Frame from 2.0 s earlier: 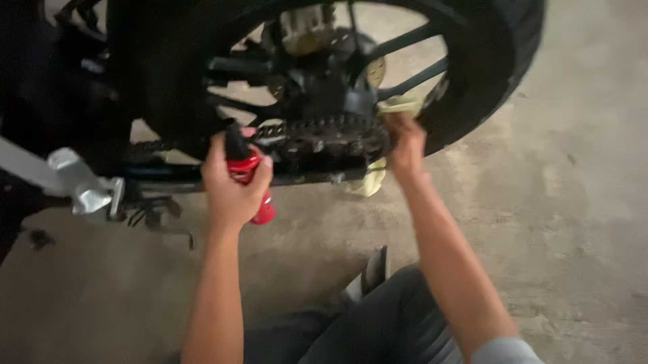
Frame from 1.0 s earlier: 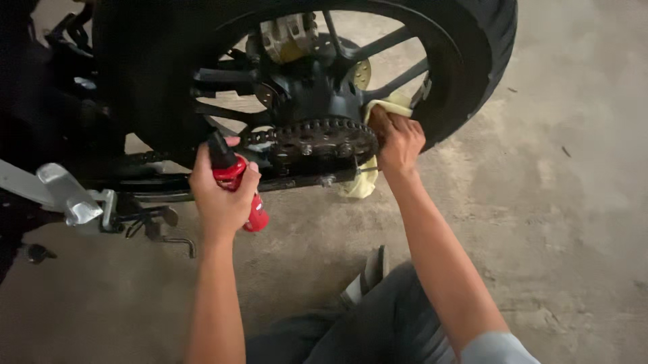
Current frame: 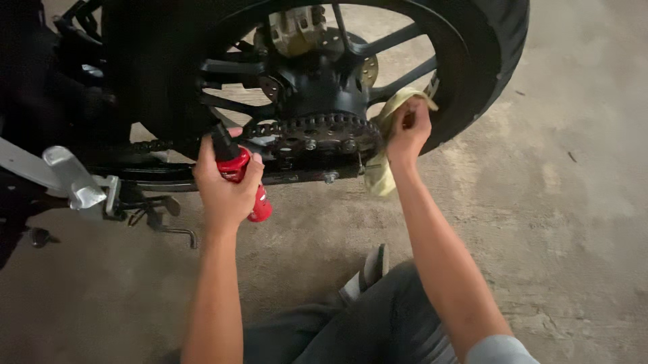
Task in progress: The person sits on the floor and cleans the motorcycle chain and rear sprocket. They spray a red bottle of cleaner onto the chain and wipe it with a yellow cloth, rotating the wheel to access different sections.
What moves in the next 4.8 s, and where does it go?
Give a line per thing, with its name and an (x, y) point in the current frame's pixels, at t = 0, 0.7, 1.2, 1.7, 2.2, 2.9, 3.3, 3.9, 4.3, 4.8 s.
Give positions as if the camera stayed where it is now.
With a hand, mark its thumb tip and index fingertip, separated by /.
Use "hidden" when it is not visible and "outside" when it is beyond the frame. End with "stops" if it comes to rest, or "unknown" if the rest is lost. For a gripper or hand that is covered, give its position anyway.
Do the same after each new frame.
red spray bottle: (239, 172) (256, 168) (338, 129) (334, 133) (283, 179) (274, 196) stops
yellow cloth: (386, 136) (398, 116) (401, 116) (398, 121) (352, 102) (369, 99) (368, 94) (376, 93) (401, 91) (370, 113)
left hand: (257, 157)/(240, 134) (278, 159)/(240, 123) (346, 122)/(340, 65) (344, 123)/(334, 72) (305, 168)/(267, 141) (295, 184)/(250, 173) (296, 183)/(253, 167) (295, 183)/(252, 164) (296, 184)/(258, 166) (296, 185)/(260, 165)
right hand: (405, 109)/(402, 110) (421, 81)/(419, 78) (427, 87)/(424, 85) (422, 90)/(420, 86) (345, 101)/(343, 95) (370, 72)/(367, 64) (370, 117)/(375, 118) (380, 78)/(383, 56) (438, 53)/(419, 55) (365, 83)/(364, 91)

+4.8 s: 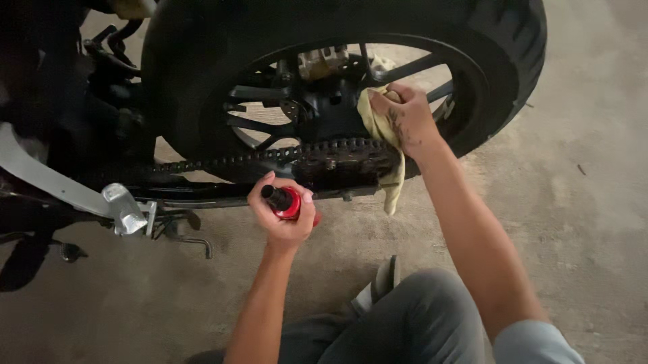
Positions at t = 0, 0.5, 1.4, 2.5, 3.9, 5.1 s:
yellow cloth: (380, 123) (394, 103) (388, 102) (391, 106) (398, 100) (401, 106)
right hand: (375, 95)/(374, 102) (421, 71)/(408, 66) (409, 58)/(408, 53) (410, 64)/(414, 76) (421, 57)/(413, 64) (428, 71)/(421, 70)

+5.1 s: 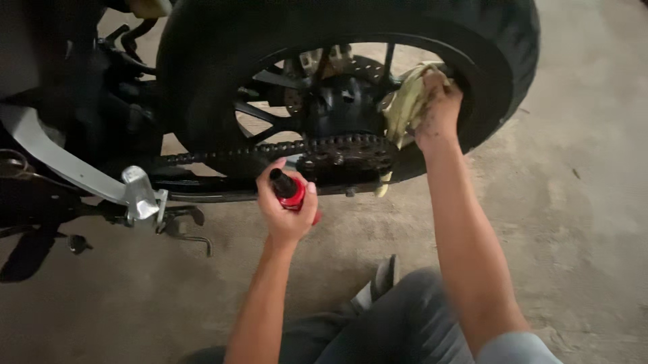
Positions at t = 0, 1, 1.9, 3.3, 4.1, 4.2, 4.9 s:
red spray bottle: (292, 192) (391, 160) (382, 157) (392, 160) (387, 159) (390, 160) (382, 160)
yellow cloth: (404, 108) (390, 99) (390, 103) (387, 105) (384, 101) (385, 102) (389, 105)
left hand: (311, 184)/(283, 162) (414, 151)/(392, 112) (404, 150)/(384, 112) (411, 152)/(392, 112) (408, 153)/(388, 115) (410, 151)/(391, 112) (404, 152)/(382, 115)
right hand: (430, 75)/(423, 74) (405, 81)/(396, 81) (402, 84)/(396, 87) (404, 87)/(391, 90) (400, 79)/(391, 88) (401, 82)/(387, 89) (408, 77)/(396, 90)

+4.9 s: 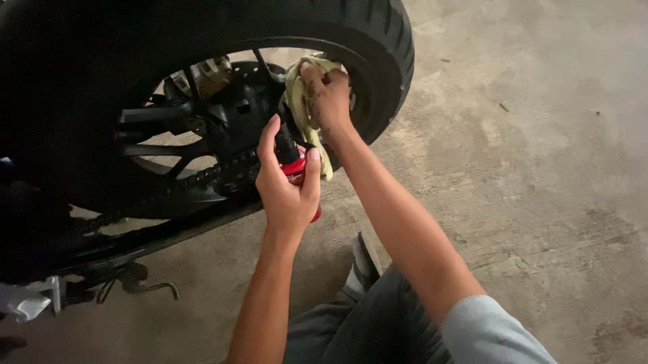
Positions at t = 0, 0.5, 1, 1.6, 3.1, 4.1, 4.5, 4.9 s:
red spray bottle: (294, 167) (293, 169) (293, 169) (284, 173) (260, 194) (224, 197) (223, 170) (210, 190)
yellow cloth: (298, 99) (297, 103) (295, 102) (288, 101) (312, 117) (301, 95) (353, 125) (359, 121)
black motorcycle rear wheel with sprocket: (236, 111) (236, 111) (236, 111) (233, 113) (248, 110) (247, 106) (253, 105) (253, 105)
left hand: (314, 151)/(277, 120) (315, 153)/(276, 120) (314, 155)/(278, 123) (303, 156)/(263, 125) (283, 178)/(237, 150) (248, 175)/(196, 145) (238, 148)/(189, 124) (221, 165)/(176, 155)
right hand: (305, 66)/(301, 81) (305, 71)/(301, 79) (295, 70)/(296, 79) (290, 67)/(291, 76) (311, 87)/(311, 89) (292, 92)/(289, 94) (372, 96)/(370, 91) (378, 90)/(376, 73)

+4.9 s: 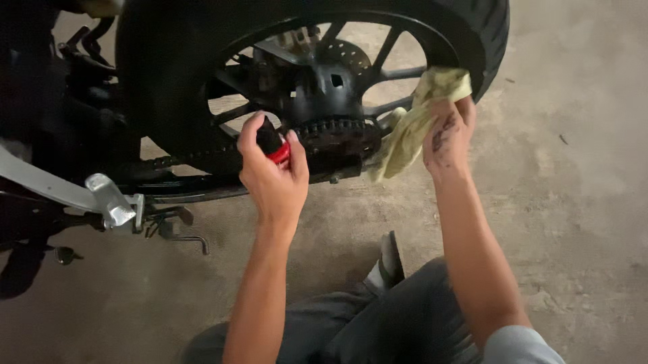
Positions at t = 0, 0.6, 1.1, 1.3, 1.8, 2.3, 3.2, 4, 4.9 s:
red spray bottle: (278, 152) (262, 193) (260, 187) (261, 187) (264, 186) (262, 182) (263, 187) (263, 185) (260, 183)
yellow cloth: (416, 119) (357, 101) (348, 88) (329, 52) (336, 73) (339, 48) (258, 70) (284, 96) (284, 123)
left hand: (292, 131)/(259, 113) (277, 181)/(236, 177) (278, 176)/(236, 165) (277, 176)/(235, 163) (281, 175)/(238, 160) (276, 169)/(236, 151) stops
right hand: (443, 93)/(444, 77) (360, 97)/(362, 92) (346, 88)/(353, 89) (334, 49)/(337, 51) (331, 61)/(336, 56) (344, 63)/(335, 48) (287, 68)/(281, 65) (288, 74)/(273, 70) (300, 97)/(293, 104)

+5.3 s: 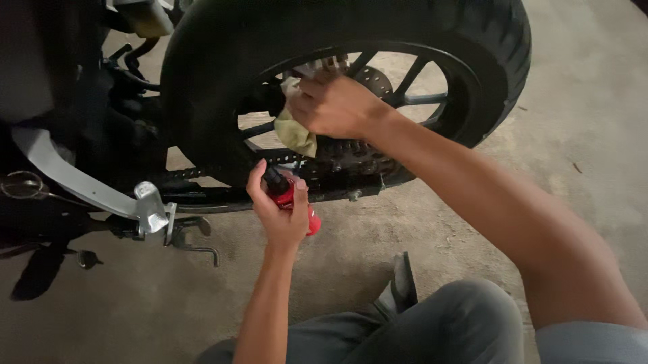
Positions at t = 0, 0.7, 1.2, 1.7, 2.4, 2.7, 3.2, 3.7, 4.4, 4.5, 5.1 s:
yellow cloth: (294, 123) (308, 95) (318, 107) (366, 108) (369, 84) (353, 78) (361, 78) (368, 77) (377, 117) (382, 125) (362, 105)
right hand: (308, 110)/(297, 100) (331, 119)/(339, 123) (334, 112)/(313, 110) (381, 109)/(362, 85) (387, 51)/(377, 37) (372, 62)/(354, 61) (370, 73)/(364, 56) (390, 57)/(384, 39) (392, 127)/(375, 115) (389, 136)/(378, 119) (389, 102)/(387, 98)

